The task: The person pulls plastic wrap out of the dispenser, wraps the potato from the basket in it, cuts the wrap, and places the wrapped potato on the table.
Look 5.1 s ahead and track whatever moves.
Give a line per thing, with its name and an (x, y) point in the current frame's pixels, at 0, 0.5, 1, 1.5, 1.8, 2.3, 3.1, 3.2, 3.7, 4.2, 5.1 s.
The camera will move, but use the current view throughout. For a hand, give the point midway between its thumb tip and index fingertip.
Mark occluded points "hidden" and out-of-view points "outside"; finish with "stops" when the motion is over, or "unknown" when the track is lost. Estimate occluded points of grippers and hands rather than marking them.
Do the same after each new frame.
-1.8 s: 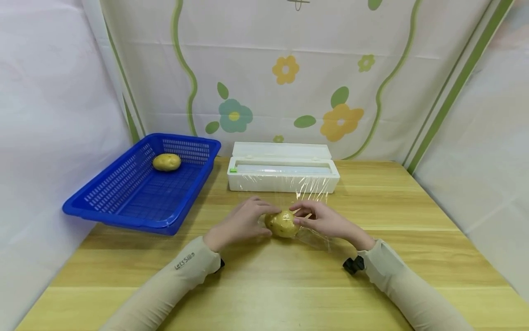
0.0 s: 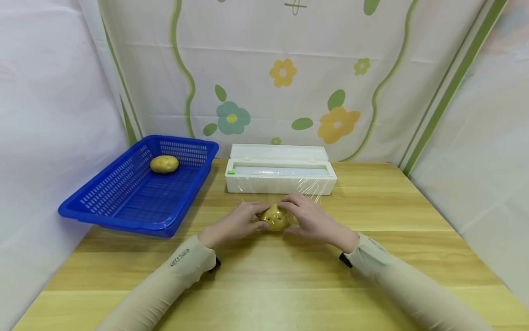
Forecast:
yellow potato: (275, 217) (275, 216) (278, 214) (278, 209) (277, 206) (276, 204) (275, 197) (275, 196) (275, 192) stops
clear plastic wrap sheet: (281, 200) (280, 199) (281, 198) (280, 196) (279, 195) (278, 193) (277, 191) (277, 190) stops
left hand: (272, 217) (267, 212) (270, 220) (271, 211) (272, 209) (272, 205) (271, 200) (271, 200) (270, 194) stops
right hand: (281, 221) (282, 216) (282, 216) (281, 211) (283, 208) (281, 208) (280, 199) (279, 198) stops

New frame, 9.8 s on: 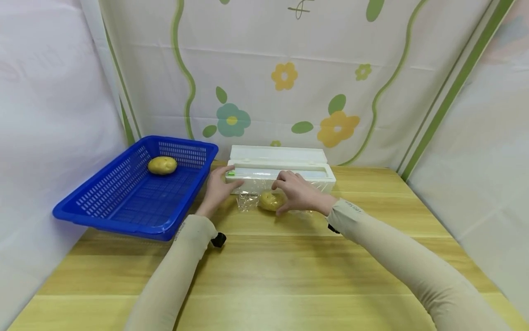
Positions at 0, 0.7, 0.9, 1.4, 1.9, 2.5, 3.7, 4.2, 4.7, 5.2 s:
clear plastic wrap sheet: (268, 197) (252, 198) stops
green slide cutter: (231, 174) (230, 174) (229, 174) (231, 175) (236, 174) (240, 176) (290, 176) (312, 177) (333, 177) (333, 177)
right hand: (274, 202) (233, 171) (229, 173) (232, 176) (238, 177) (242, 178) (293, 178) (315, 179) (334, 178) (335, 178)

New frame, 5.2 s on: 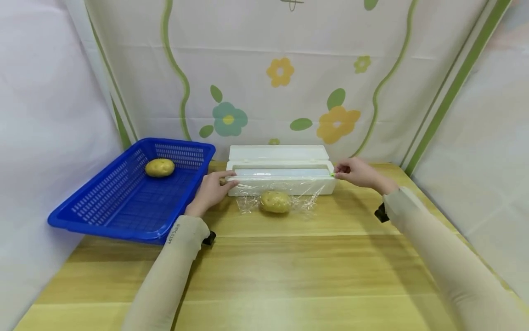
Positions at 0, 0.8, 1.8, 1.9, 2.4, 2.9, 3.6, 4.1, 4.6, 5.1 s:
yellow potato: (275, 201) (275, 201) (272, 216) (271, 217) (270, 216) (271, 214) (272, 214) (270, 215) (272, 215) (272, 208)
clear plastic wrap sheet: (277, 199) (273, 210) (273, 212) (272, 212) (272, 213) (274, 211) (274, 210) stops
left hand: (236, 178) (237, 178) (233, 183) (232, 184) (233, 193) (235, 199) (236, 199) (237, 193) (259, 205) (259, 208)
right hand: (336, 176) (317, 203) (324, 227) (323, 230) (316, 247) (320, 237) (309, 231) (307, 218) (291, 216) (293, 222)

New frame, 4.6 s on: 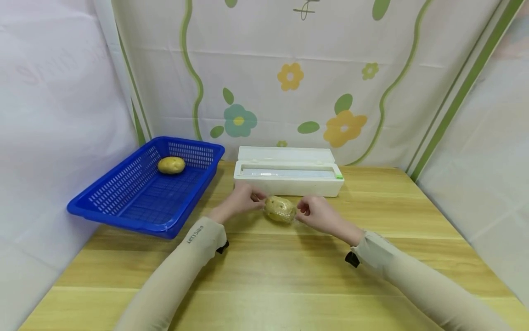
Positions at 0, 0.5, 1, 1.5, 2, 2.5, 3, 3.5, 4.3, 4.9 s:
clear plastic wrap sheet: (280, 210) (281, 206) (284, 210) (285, 214) (286, 215) (287, 218) (287, 223) (285, 221) (280, 219) (279, 217)
left hand: (266, 203) (266, 206) (267, 204) (267, 199) (272, 199) (280, 201) (280, 203) (278, 201) (269, 214) (271, 244)
right hand: (297, 215) (299, 220) (305, 221) (306, 232) (298, 227) (297, 235) (294, 241) (300, 234) (288, 237) (287, 236)

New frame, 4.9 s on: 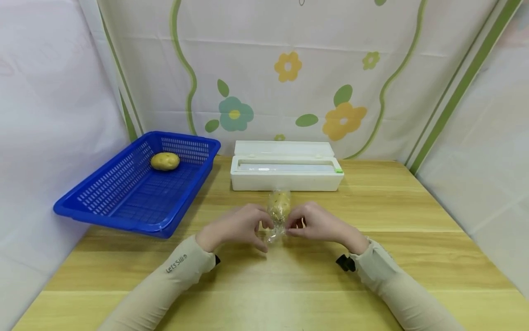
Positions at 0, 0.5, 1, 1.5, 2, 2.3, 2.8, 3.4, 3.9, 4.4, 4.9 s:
yellow potato: (279, 206) (281, 206) (284, 218) (283, 216) (284, 220) (287, 221) (288, 221) (288, 220) (291, 222) (293, 222) (287, 221)
clear plastic wrap sheet: (278, 214) (279, 214) (284, 218) (282, 216) (284, 218) (286, 218) (288, 218) (288, 219) (291, 219) (292, 219) (288, 218)
left hand: (270, 242) (275, 239) (274, 236) (274, 224) (279, 215) (281, 214) (282, 210) (281, 208) (282, 211) (284, 214) (287, 219)
right hand: (287, 234) (288, 233) (292, 243) (291, 224) (293, 217) (295, 214) (296, 211) (294, 212) (299, 215) (301, 216) (295, 217)

